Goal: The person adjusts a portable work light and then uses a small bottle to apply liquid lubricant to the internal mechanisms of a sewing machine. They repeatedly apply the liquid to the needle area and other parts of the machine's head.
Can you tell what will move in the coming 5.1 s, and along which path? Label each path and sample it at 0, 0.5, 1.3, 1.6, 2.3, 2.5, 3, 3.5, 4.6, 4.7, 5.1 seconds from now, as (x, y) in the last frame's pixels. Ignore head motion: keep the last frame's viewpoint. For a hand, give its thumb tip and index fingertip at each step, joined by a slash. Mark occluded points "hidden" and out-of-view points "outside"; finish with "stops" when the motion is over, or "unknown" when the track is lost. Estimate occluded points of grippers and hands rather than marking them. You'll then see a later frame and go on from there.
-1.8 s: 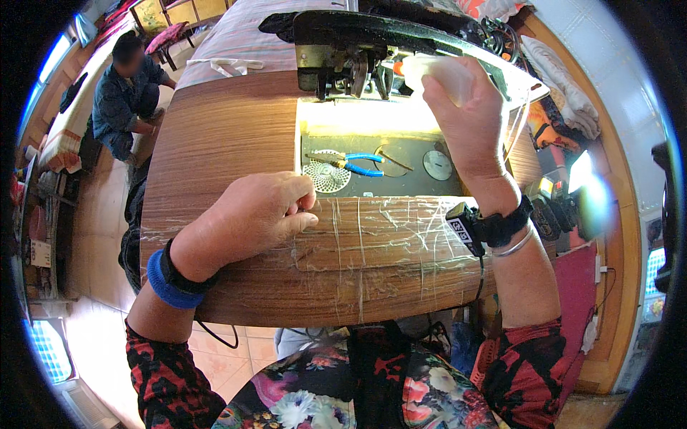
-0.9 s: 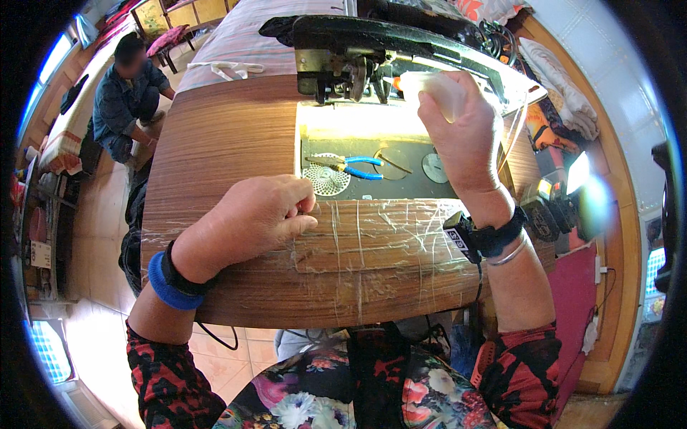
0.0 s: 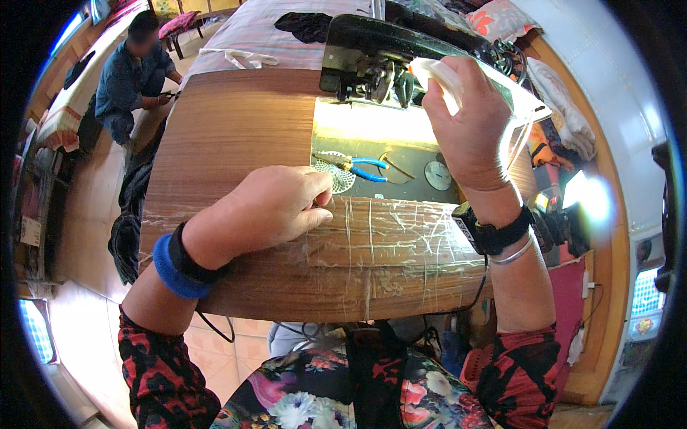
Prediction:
white oil bottle with orange nozzle: (440, 82) (441, 80) (508, 114) (511, 160) (433, 74) (429, 70) (427, 69) (496, 122) (527, 163) (530, 161) (529, 141)
right hand: (434, 81)/(441, 64) (436, 83)/(447, 69) (499, 110)/(512, 108) (506, 157)/(514, 152) (421, 76)/(433, 65) (417, 71)/(428, 58) (416, 70)/(429, 57) (495, 127)/(493, 114) (517, 160)/(524, 156) (519, 155)/(527, 150) (518, 133)/(517, 127)

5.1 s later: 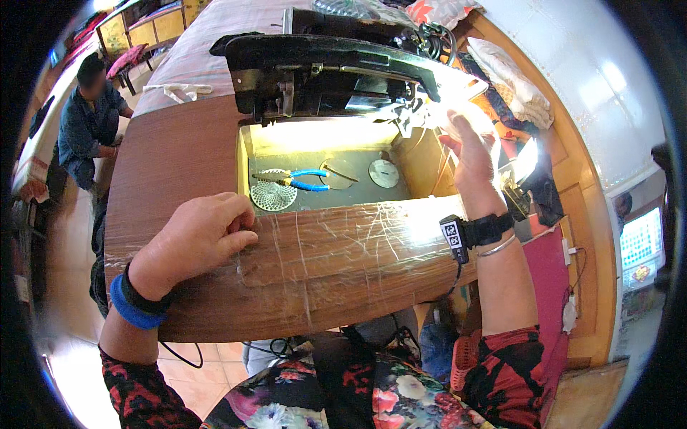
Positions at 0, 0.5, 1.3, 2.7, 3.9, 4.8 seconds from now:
white oil bottle with orange nozzle: (468, 120) (465, 111) (469, 108) (457, 126) (440, 116) (466, 139)
right hand: (453, 114)/(453, 108) (455, 104)/(454, 102) (455, 103)/(457, 102) (442, 125)/(452, 118) (429, 131)/(437, 113) (454, 136)/(451, 127)

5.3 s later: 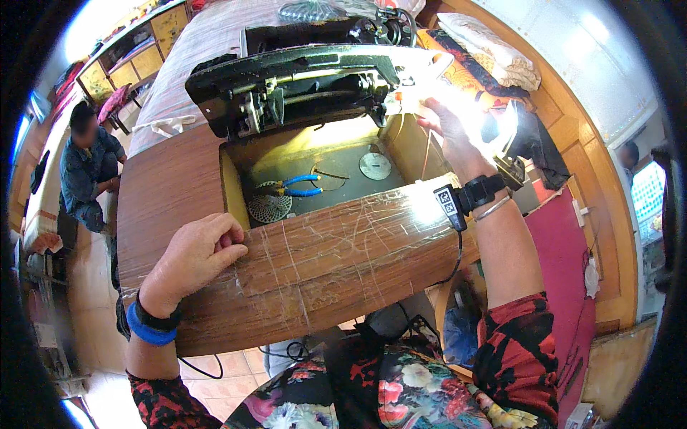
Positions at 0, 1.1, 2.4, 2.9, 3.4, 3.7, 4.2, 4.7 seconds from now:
white oil bottle with orange nozzle: (442, 107) (454, 85) (453, 79) (452, 90) (451, 88) (452, 89) (472, 103) (446, 227)
left hand: (242, 251)/(234, 241) (241, 250)/(234, 242) (242, 250)/(235, 243) (242, 250)/(235, 241) (241, 251)/(234, 241) (241, 251)/(234, 242) (242, 250)/(235, 240) (227, 208)/(225, 202)
right hand: (422, 98)/(422, 93) (445, 86)/(452, 79) (438, 83)/(452, 76) (440, 94)/(453, 84) (437, 91)/(448, 81) (438, 91)/(451, 81) (466, 109)/(463, 104) (437, 229)/(443, 215)

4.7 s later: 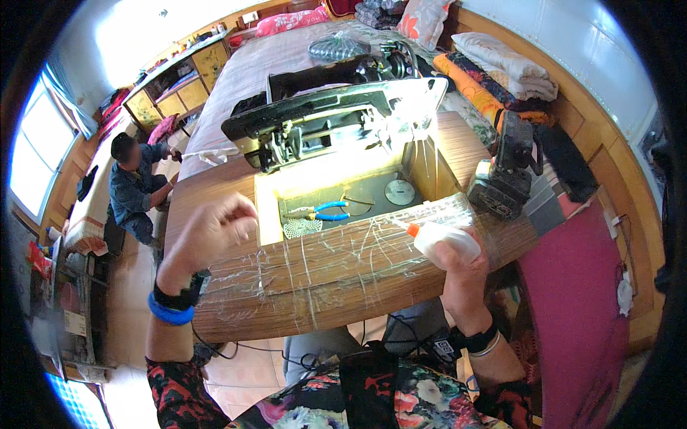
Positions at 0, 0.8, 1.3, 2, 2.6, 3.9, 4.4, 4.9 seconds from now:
white oil bottle with orange nozzle: (447, 242) (475, 257) (472, 259) (473, 252) (476, 247) (473, 262) stops
black sewing machine handwheel: (399, 61) (404, 63) (391, 70) (412, 60) (412, 60) (394, 70) (404, 75) (404, 74)
left hand: (255, 223)/(253, 218) (447, 40)/(437, 34) (421, 65)/(400, 51) (373, 102)/(378, 91) (355, 229)/(354, 209) (414, 57)/(405, 38) (418, 69)/(413, 63) (426, 63)/(415, 52)
right hand: (437, 244)/(444, 232) (458, 261)/(478, 253) (458, 264)/(475, 252) (462, 254)/(476, 247) (466, 252)/(477, 241) (459, 262)/(470, 266) stops

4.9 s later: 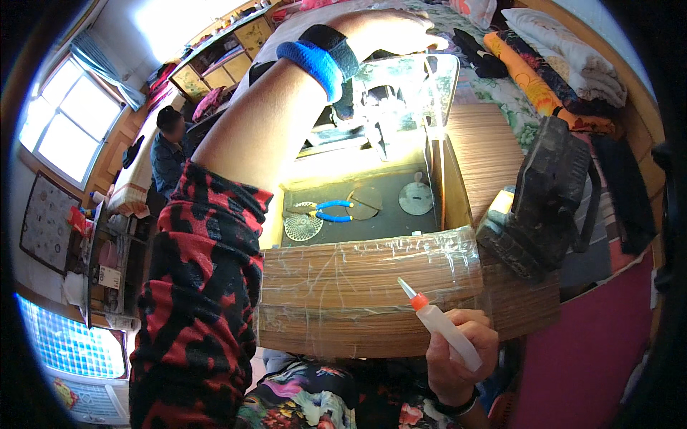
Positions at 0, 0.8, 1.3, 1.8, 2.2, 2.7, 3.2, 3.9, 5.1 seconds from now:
white oil bottle with orange nozzle: (447, 334) (448, 330) (472, 267) (425, 144) (420, 124) (419, 123) (422, 124) (441, 144) (440, 134)
black sewing machine handwheel: (413, 51) (407, 32) stops
left hand: (440, 34)/(430, 22) outside (325, 294)/(326, 285) (339, 332)/(340, 312) (339, 334)/(339, 313) (337, 335)/(337, 314) (337, 335)/(337, 313) stops
right hand: (430, 328)/(441, 340) (433, 329)/(446, 334) (457, 274)/(482, 253) (406, 145)/(420, 132) (403, 129)/(418, 115) (397, 127)/(414, 113) (396, 125)/(412, 113) (419, 147)/(429, 131) (421, 151)/(430, 135)

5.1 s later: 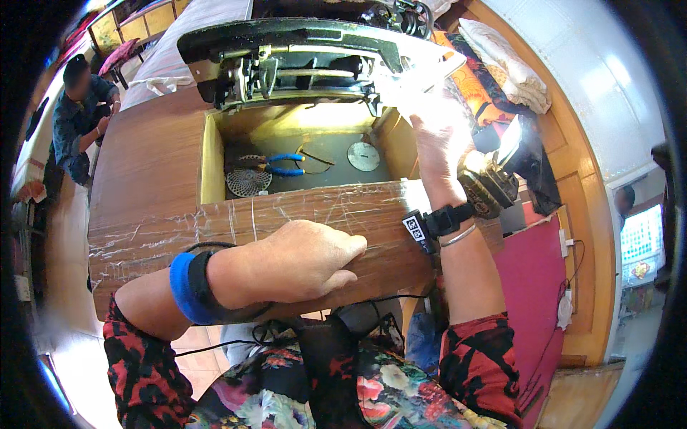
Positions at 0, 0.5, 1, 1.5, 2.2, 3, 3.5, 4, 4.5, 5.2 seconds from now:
white oil bottle with orange nozzle: (429, 105) (424, 108) (440, 123) (397, 147) (336, 89) (337, 84) (317, 90) (308, 90) (297, 87) (333, 144)
left hand: (349, 279)/(344, 258) (352, 280)/(347, 259) (354, 278)/(350, 256) (297, 300)/(291, 273) (274, 269)/(275, 241) (278, 270)/(275, 239) stops
right hand: (409, 114)/(420, 103) (406, 116)/(414, 109) (424, 130)/(438, 111) (391, 146)/(390, 130) (320, 90)/(332, 79) (320, 87)/(334, 76) (305, 93)/(313, 82) (297, 91)/(306, 80) (292, 90)/(297, 81) (342, 141)/(332, 131)

